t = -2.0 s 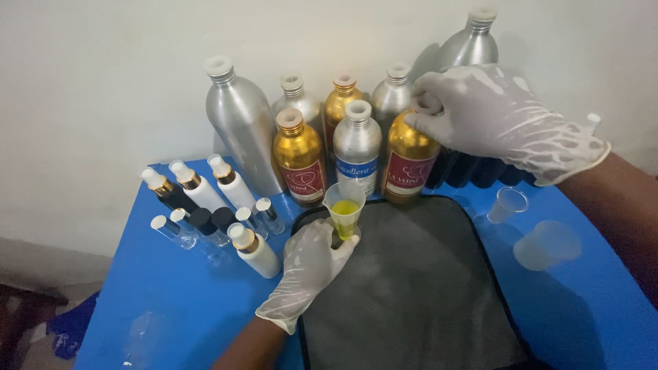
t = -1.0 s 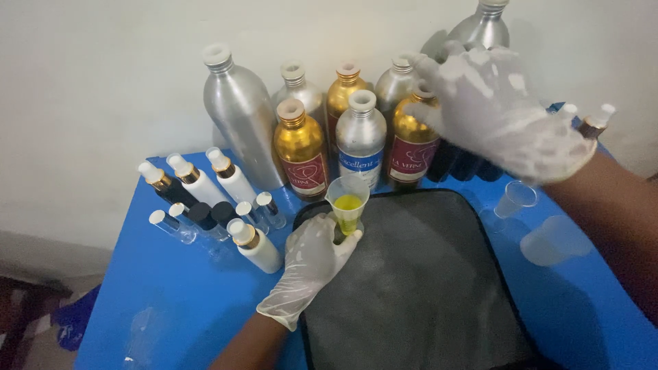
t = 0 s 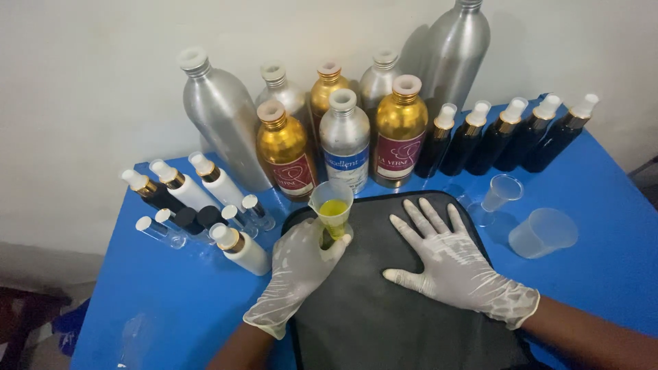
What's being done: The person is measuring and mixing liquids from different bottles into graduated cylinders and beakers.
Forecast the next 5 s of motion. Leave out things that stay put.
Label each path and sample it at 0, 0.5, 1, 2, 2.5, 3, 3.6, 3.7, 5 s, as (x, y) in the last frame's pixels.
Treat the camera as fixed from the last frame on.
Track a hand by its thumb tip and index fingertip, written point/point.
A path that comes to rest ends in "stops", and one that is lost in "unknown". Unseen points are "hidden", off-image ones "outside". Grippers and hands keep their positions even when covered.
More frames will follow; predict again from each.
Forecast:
large clear conical measuring cup: (333, 211) (333, 211) (336, 212) (435, 187) (432, 190) stops
small clear conical measuring cup: (499, 195) (499, 195) (499, 195) (499, 195) (499, 195) (499, 195) (499, 195) (499, 195) (332, 228)
left hand: (348, 238)/(329, 231) (346, 240)/(329, 229) (349, 241)/(329, 232) (366, 263)/(336, 209) (368, 265)/(336, 208) (366, 257)/(337, 207) (362, 254)/(336, 212) (362, 253)/(336, 211) (351, 254)/(323, 204)
right hand: (388, 278)/(394, 214) (355, 235)/(362, 165) (329, 231)/(324, 177) (427, 195)/(429, 149) (423, 198)/(423, 153) (436, 194)/(452, 118) (531, 241)/(566, 186) (521, 218)/(554, 165) (331, 223)/(327, 197)

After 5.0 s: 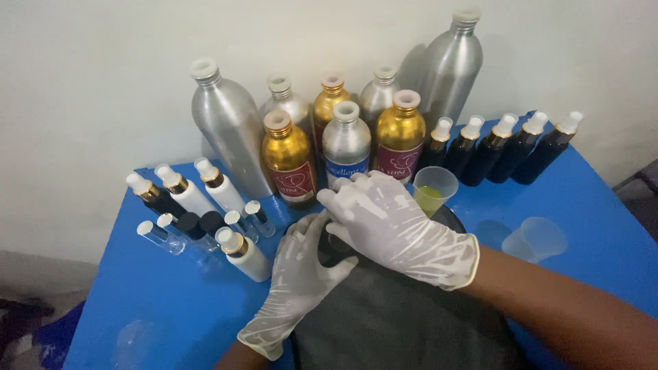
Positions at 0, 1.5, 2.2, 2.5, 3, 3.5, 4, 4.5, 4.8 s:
small clear conical measuring cup: (338, 232) (319, 222) (327, 222) stops
silver bottle with blue label: (347, 150) (348, 158) (378, 220) (383, 246) (376, 260) stops
white plastic bottle stopper: (347, 110) (348, 109) (381, 170) (388, 205) (387, 225) (385, 217) (383, 215) (381, 214) (432, 308)
left hand: (353, 259)/(326, 210) (331, 235)/(312, 235) (346, 248)/(305, 197) (364, 283)/(328, 215) (393, 297)/(362, 220) (390, 295)/(363, 222) (389, 293)/(360, 220) (388, 295)/(361, 221) (390, 300)/(369, 226)
right hand: (335, 229)/(332, 203) (339, 116)/(357, 106) (365, 181)/(381, 154) (370, 224)/(384, 193) (377, 249)/(383, 212) (406, 259)/(367, 227) (381, 251)/(366, 218) (402, 250)/(382, 228) (454, 336)/(438, 312)

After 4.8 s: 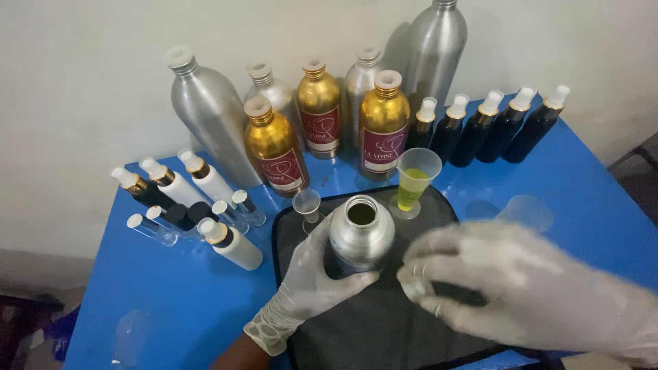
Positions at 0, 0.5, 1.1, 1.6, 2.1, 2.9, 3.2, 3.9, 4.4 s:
small clear conical measuring cup: (308, 208) (308, 208) (308, 208) (306, 207) (353, 220) (373, 225) stops
silver bottle with blue label: (361, 236) (340, 236) (269, 284) (270, 281) (285, 251) (291, 239) (293, 242) (293, 243) (308, 250)
white plastic bottle stopper: (413, 284) (400, 308) (377, 306) stops
left hand: (374, 279)/(353, 208) (365, 276)/(337, 210) (301, 317)/(265, 259) (294, 310)/(258, 258) (316, 284)/(271, 237) (319, 268)/(281, 232) (331, 276)/(284, 230) (318, 280)/(270, 220) (328, 286)/(283, 213)
right hand: (431, 308)/(416, 287) (405, 329)/(407, 305) (367, 307)/(375, 268) (304, 230)/(307, 186) (348, 239)/(354, 220) (363, 248)/(370, 230) stops

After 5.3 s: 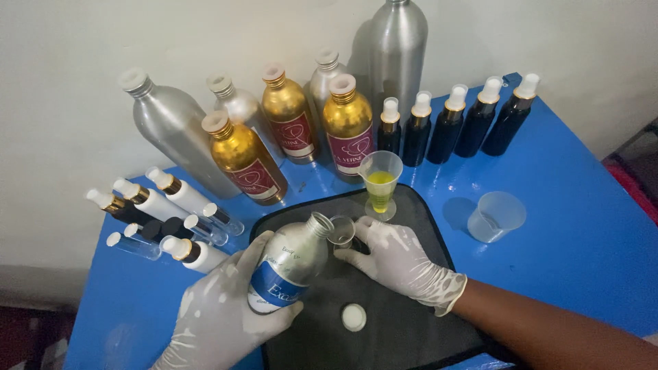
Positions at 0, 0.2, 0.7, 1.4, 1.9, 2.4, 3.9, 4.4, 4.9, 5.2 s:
left hand: (298, 308)/(265, 229) (296, 307)/(266, 226) (291, 304)/(264, 225) (291, 301)/(266, 222) (287, 300)/(266, 223) (286, 300)/(264, 221) (278, 298)/(261, 219) stops

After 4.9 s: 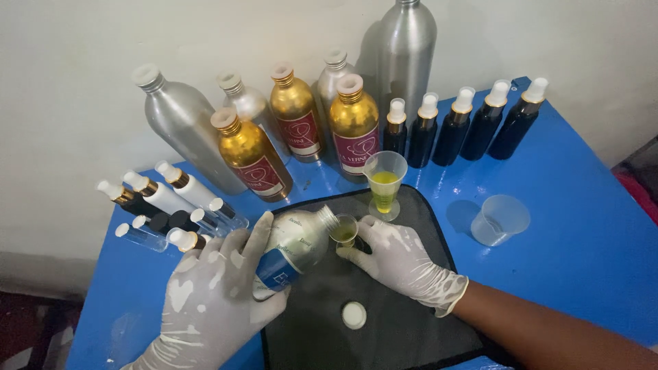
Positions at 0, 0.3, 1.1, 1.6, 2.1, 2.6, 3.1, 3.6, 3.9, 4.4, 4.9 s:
silver bottle with blue label: (291, 250) (291, 250) (291, 250) (291, 250) (291, 251) (294, 252) (296, 251) (276, 238) (277, 220) (271, 221) (270, 220)
left hand: (282, 292)/(266, 211) (281, 291)/(265, 211) (281, 291)/(264, 210) (280, 291)/(264, 210) (283, 292)/(266, 212) (283, 292)/(270, 211) (285, 292)/(268, 210) (300, 275)/(243, 211) (311, 250)/(252, 197) (302, 243)/(238, 194) (303, 246)/(233, 197)
right hand: (342, 255)/(352, 236) (342, 255)/(357, 238) (341, 256)/(355, 239) (342, 256)/(354, 239) (342, 256)/(357, 239) (341, 256)/(356, 239) (342, 256)/(360, 240) (342, 257)/(354, 237) (341, 258)/(350, 235) (338, 260)/(348, 236) (341, 268)/(350, 235)

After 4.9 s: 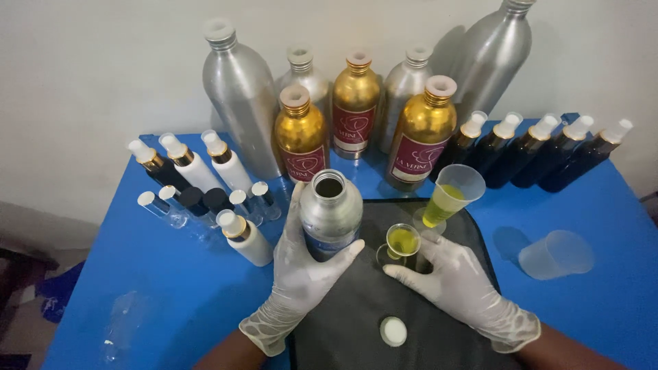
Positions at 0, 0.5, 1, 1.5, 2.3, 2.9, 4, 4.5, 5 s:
white plastic bottle stopper: (393, 331) (393, 331) (364, 270) (314, 165) (316, 192) (320, 193) (321, 182) stops
left hand: (359, 248)/(295, 185) (356, 251)/(295, 188) (354, 252)/(291, 191) (354, 249)/(294, 189) (357, 251)/(303, 189) (359, 253)/(306, 191) (359, 251)/(304, 192) stops
right hand: (391, 276)/(400, 242) (409, 338)/(398, 299) (406, 355)/(385, 331) (314, 184)/(328, 168) (329, 202)/(298, 194) (341, 202)/(301, 199) (319, 197)/(343, 183) (314, 196)/(345, 181) (300, 203)/(355, 177)

